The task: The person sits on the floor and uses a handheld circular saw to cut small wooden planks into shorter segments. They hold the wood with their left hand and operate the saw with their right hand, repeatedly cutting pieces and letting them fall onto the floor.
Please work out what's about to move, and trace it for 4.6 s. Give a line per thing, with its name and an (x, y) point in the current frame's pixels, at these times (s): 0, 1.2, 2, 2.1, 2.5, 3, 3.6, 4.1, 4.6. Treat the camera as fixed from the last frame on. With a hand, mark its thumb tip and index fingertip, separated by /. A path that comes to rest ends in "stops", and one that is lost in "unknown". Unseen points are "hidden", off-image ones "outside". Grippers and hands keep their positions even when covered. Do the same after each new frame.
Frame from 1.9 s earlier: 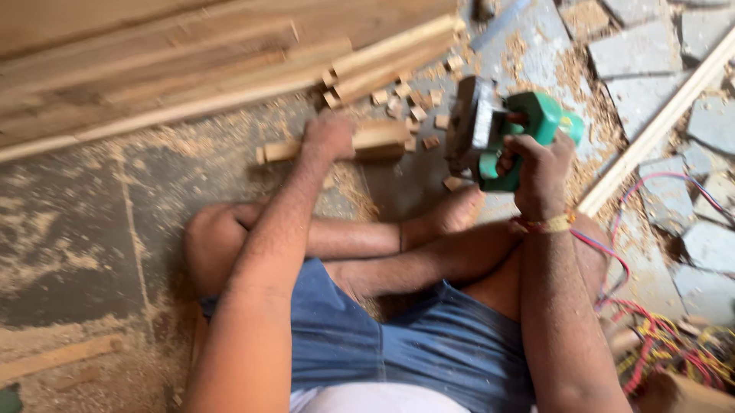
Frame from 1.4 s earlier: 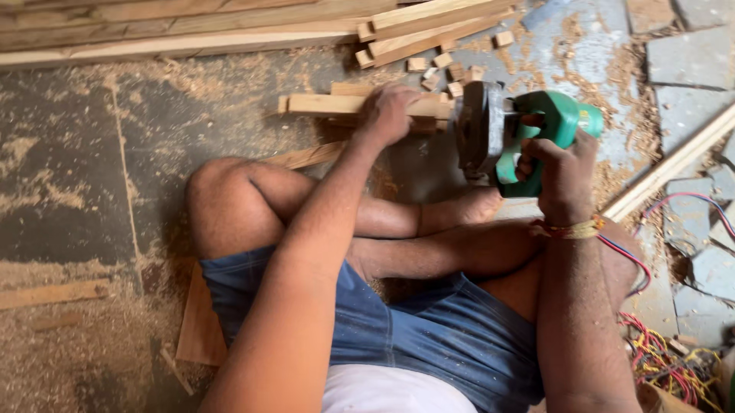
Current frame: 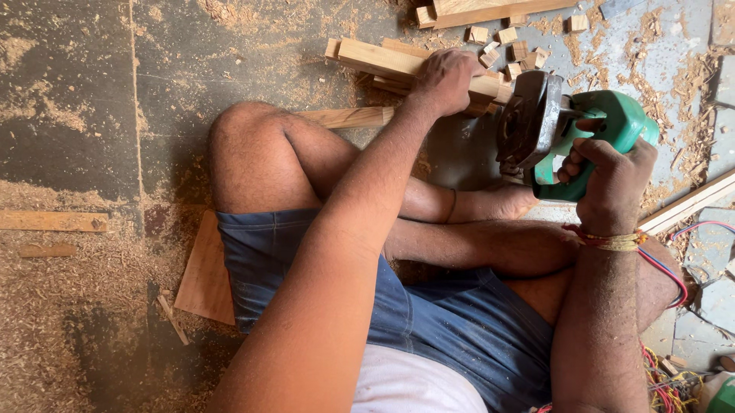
green handheld circular saw: (571, 135) (565, 132) (608, 118) (627, 124) (660, 140) (695, 153) (596, 154) (581, 146) (572, 144)
short wooden plank with notched ends: (418, 70) (418, 68) (389, 70) (345, 63) (213, 83) stops
short wooden plank with notched ends: outside outside outside outside outside outside (408, 90) (417, 70) (420, 66)
left hand: (458, 84)/(474, 79) (461, 85)/(480, 75) (419, 87)/(446, 74) (389, 87)/(400, 68) (390, 45)/(383, 23) outside (437, 107)/(454, 86) (461, 96)/(471, 73) (456, 91)/(471, 70)
right hand: (583, 143)/(581, 126) (574, 133)/(575, 123) (635, 126)/(634, 101) (653, 129)/(653, 106) (689, 146)/(694, 128) (712, 155)/(719, 136) (603, 157)/(604, 134) (587, 156)/(592, 130) (581, 151)/(584, 129)

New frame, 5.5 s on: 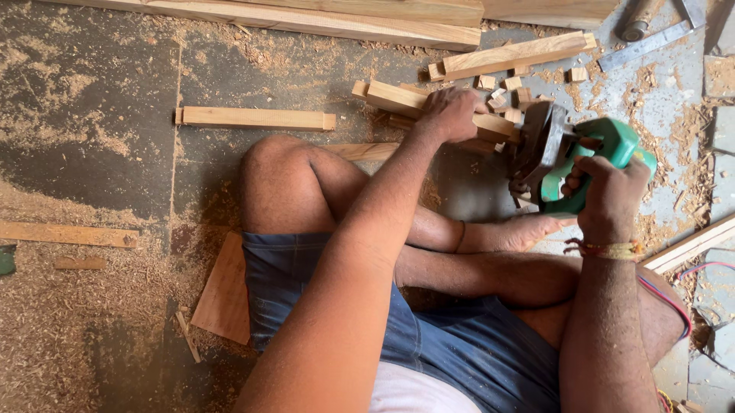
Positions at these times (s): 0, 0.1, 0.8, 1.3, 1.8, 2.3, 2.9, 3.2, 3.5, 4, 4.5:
green handheld circular saw: (574, 158) (577, 156) (630, 166) (623, 165) (593, 165) (580, 165) (576, 159) (582, 156) (584, 149) (632, 159) (672, 177)
short wooden plank with notched ends: (436, 111) (436, 110) (427, 95) (424, 108) (432, 109) (435, 106) (435, 103) (439, 107) (433, 109) (263, 101) (262, 90)
left hand: (461, 124)/(481, 116) (458, 128)/(481, 118) (422, 120)/(411, 76) (450, 136)/(466, 102) (457, 121)/(480, 110) (482, 131)/(481, 108) (477, 123)/(482, 109) (473, 119)/(484, 112) (464, 120)/(477, 114) (352, 108)/(347, 78) (481, 63)/(498, 40)
right hand: (582, 159)/(583, 141) (588, 156)/(589, 138) (647, 169)/(650, 151) (632, 171)/(634, 149) (600, 168)/(599, 148) (587, 164)/(586, 146) (588, 158)/(586, 146) (589, 152)/(587, 137) (600, 150)/(598, 130) (652, 161)/(653, 143) (692, 174)/(697, 157)

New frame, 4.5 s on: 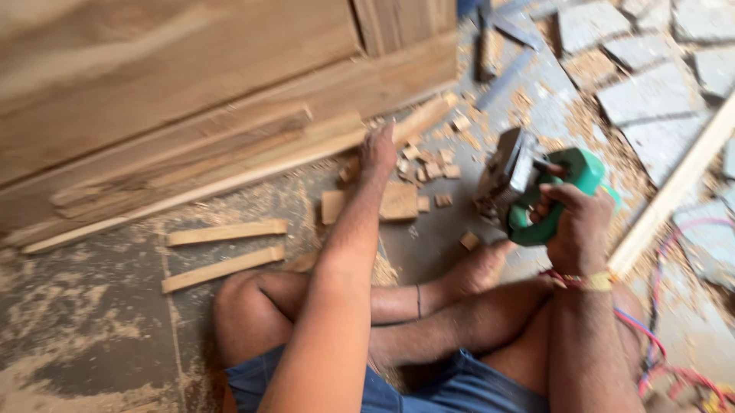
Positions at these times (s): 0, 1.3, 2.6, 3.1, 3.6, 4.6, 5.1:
green handheld circular saw: (540, 189) (469, 214) (472, 199) (494, 200) (483, 210) (470, 216) (470, 214)
short wooden plank with notched ends: (402, 132) (356, 196) (354, 197) (365, 197) (356, 199) (356, 191) (356, 192)
left hand: (387, 136)/(390, 116) (397, 197)/(401, 177) (386, 195)/(400, 190) (374, 206)/(361, 174) (380, 211)/(380, 177) (406, 196)/(404, 176) (406, 196)/(405, 176)
right hand: (550, 182)/(551, 166) (475, 218)/(469, 203) (478, 198)/(473, 181) (501, 200)/(498, 181) (491, 209)/(484, 191) (473, 215)/(466, 199) (472, 215)/(469, 202)

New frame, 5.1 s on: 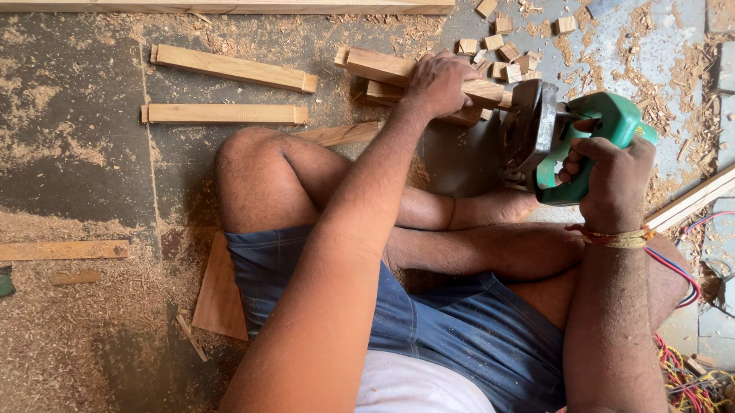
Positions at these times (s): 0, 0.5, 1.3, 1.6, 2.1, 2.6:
green handheld circular saw: (571, 141) (573, 137) (608, 114) (636, 111) (612, 124) (591, 126)
short wooden plank with notched ends: (424, 78) (425, 78) (409, 90) (440, 101) stops
thin flat wooden strip: (339, 134) (339, 134) (339, 134) (339, 134) (339, 134) (237, 100)
left hand: (471, 105)/(478, 81) (470, 104)/(478, 81) (435, 115)/(465, 82) (403, 69)/(405, 48) (332, 138)/(331, 123) (247, 124)/(250, 75)
right hand: (580, 142)/(581, 126) (581, 135)/(579, 119) (677, 115)/(677, 110) (710, 130)/(701, 120) (643, 138)/(631, 140) (549, 117)/(569, 107)

